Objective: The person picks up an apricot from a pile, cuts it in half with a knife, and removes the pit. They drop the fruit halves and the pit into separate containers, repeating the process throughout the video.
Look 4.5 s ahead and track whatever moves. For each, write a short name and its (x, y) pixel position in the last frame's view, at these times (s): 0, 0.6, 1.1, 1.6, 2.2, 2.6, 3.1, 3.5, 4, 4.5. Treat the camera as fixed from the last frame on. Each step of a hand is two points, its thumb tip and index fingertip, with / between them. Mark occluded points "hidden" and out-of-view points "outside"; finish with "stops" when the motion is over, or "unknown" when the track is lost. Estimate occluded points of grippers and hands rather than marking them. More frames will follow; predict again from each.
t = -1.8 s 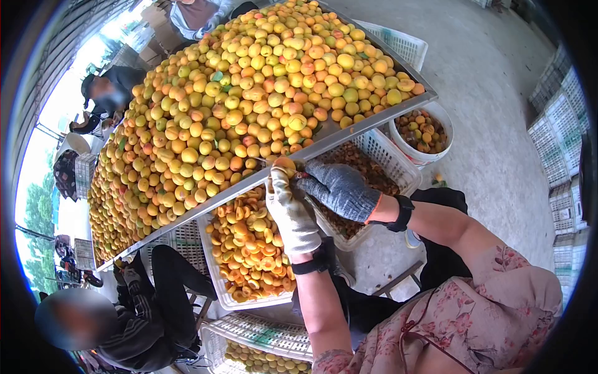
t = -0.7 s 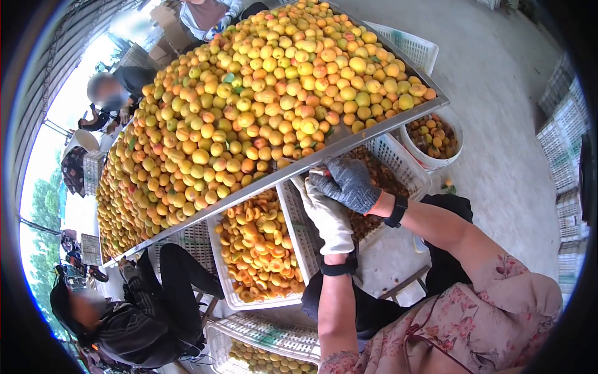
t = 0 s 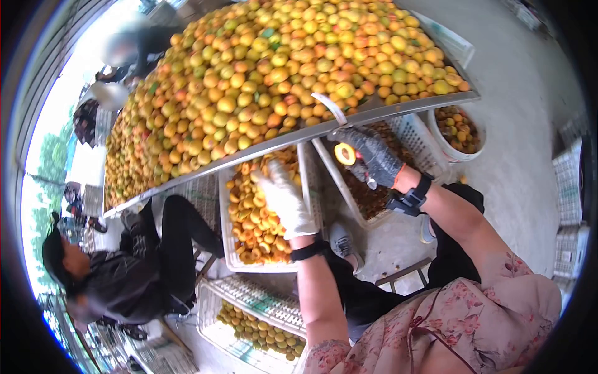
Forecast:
curved knife with red handle: (343, 125) (383, 96) (404, 87) (407, 85) (401, 94) (400, 95) (386, 100) (394, 86) (345, 83) (324, 117)
orange apricot: (345, 153) (328, 159) (360, 150) (365, 150) (370, 148) (371, 147) (371, 146) hidden hidden hidden
yellow apricot: (345, 90) (345, 90) (345, 90) (345, 90) (345, 90) (345, 90) (345, 90) (345, 90) (342, 90) (311, 138)
left hand: (273, 162)/(259, 169) (316, 150)/(325, 145) (337, 136)/(362, 136) (342, 138)/(362, 138) (351, 132)/(367, 142) (361, 128)/(366, 130) (366, 133)/(372, 134) (360, 144)/(365, 147) (255, 175)/(234, 180) (324, 149)/(301, 126)
right hand: (342, 138)/(335, 139) (373, 90)/(376, 114) (386, 89)/(376, 83) (392, 81)/(389, 97) (388, 87)/(394, 108) (386, 89)/(391, 105) (378, 91)/(385, 109) (388, 81)/(394, 102) (343, 94)/(345, 81) (317, 136)/(319, 133)

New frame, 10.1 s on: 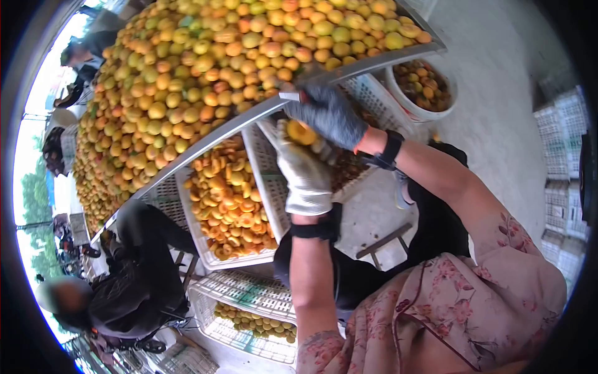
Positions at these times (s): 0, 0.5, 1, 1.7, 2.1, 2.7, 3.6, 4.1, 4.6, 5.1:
curved knife with red handle: (292, 96) (261, 117) (269, 168) (291, 122) (283, 107) (310, 52) (312, 48) (317, 56) (270, 121) (277, 152)
yellow apricot: (300, 131) (251, 160) (230, 168) (310, 156) (282, 135) (263, 152) (287, 145) (295, 146) (261, 139) (253, 161)
left hand: (281, 122)/(306, 116) (230, 170)/(253, 149) (214, 182)/(230, 150) (221, 175)/(223, 161) (281, 144)/(252, 130) (250, 148)/(261, 133) (256, 135)/(274, 126) (268, 123)/(289, 125) (231, 132)/(260, 118) (214, 154)/(246, 132)
right hand: (289, 108)/(290, 100) (262, 130)/(267, 135) (271, 180)/(282, 171) (290, 132)/(296, 140) (283, 123)/(273, 121) (292, 51)/(298, 73) (291, 54)/(298, 70) (295, 58)/(308, 75) (272, 145)/(269, 129) (281, 164)/(276, 150)

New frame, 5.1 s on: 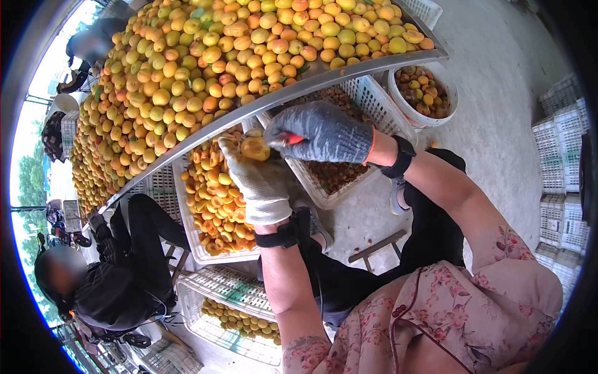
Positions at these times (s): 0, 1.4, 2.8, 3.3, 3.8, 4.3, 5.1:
curved knife with red handle: (278, 140) (264, 44) (270, 124) (278, 132) (278, 121) (284, 114) (285, 125)
yellow-orange apricot: hidden (253, 75) (251, 122) (259, 125) (265, 114) (273, 104) (261, 111)
left hand: (216, 137)/(250, 119) (238, 129)/(231, 112) (241, 125)/(251, 112) (237, 126)/(262, 125) (248, 119)/(264, 106) (254, 112)/(270, 102) (251, 115)/(268, 99)
right hand: (282, 151)/(278, 138) (261, 72)/(256, 64) (278, 138)/(272, 123) (285, 141)/(282, 136) (286, 132)/(280, 127) (294, 124)/(290, 120) (292, 137)/(295, 127)

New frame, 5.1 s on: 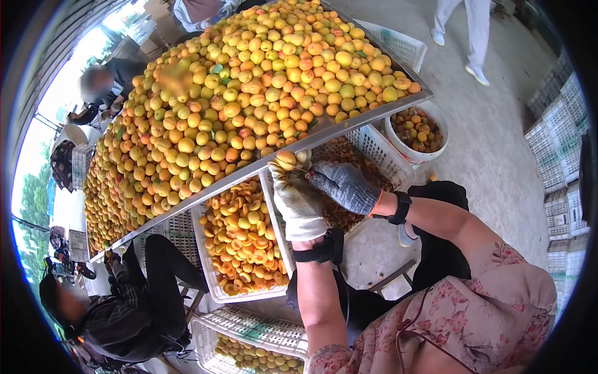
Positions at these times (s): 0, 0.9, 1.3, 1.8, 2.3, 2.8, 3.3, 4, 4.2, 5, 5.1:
curved knife with red handle: (305, 172) (310, 146) (303, 154) (298, 145) (297, 188) (304, 145) (343, 108) (327, 134) (330, 124) (339, 103) (318, 130)
yellow-orange apricot: (285, 161) (298, 170) (304, 174) (311, 175) (308, 172) (304, 170) (317, 183) (315, 178) (317, 179) (325, 178) (317, 179)
left hand: (277, 165)/(290, 151) (308, 164)/(307, 156) (292, 169)/(308, 162) (265, 187)/(291, 179) (254, 194)/(276, 187) (305, 172)/(299, 165) (304, 171)/(317, 167) (299, 171)/(312, 157) (299, 173)/(312, 166) (294, 160)/(324, 160) (286, 160)/(319, 160)
right hand: (311, 182)/(313, 173) (306, 156)/(316, 152) (300, 161)/(303, 162) (298, 167)/(289, 162) (298, 197)/(296, 190) (303, 148)/(296, 156) (331, 111)/(330, 124) (309, 147)/(308, 138) (315, 133)/(315, 129) (327, 113)/(325, 116) (314, 145)/(311, 137)

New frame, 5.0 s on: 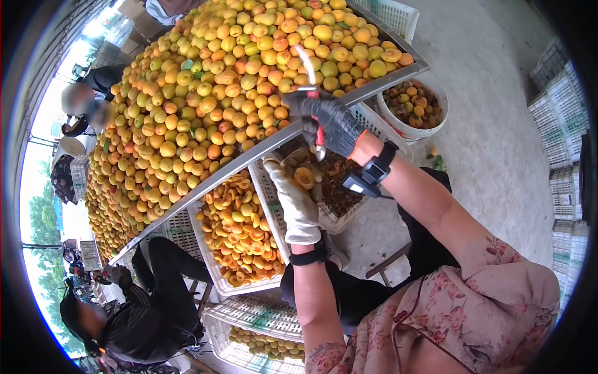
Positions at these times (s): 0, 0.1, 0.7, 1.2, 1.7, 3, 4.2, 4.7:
curved knife with red handle: (311, 91) (291, 124) (285, 175) (297, 8) (285, 10) (199, 133) (223, 122) (207, 125)
yellow-orange apricot: (304, 178) (295, 180) (235, 200) hidden hidden hidden hidden hidden
left hand: (265, 163)/(303, 155) (256, 164)/(297, 155) (211, 197)/(225, 190) (236, 173)/(228, 164) (225, 144)/(215, 143) (232, 130)/(230, 126) (251, 128)/(238, 127) (253, 125)/(246, 125)
right hand: (297, 104)/(297, 107) (287, 142)/(284, 133) (285, 183)/(293, 172) (280, 13)/(291, 16) (270, 15)/(283, 16) (287, 71)/(283, 61) (258, 24)/(256, 17) outside

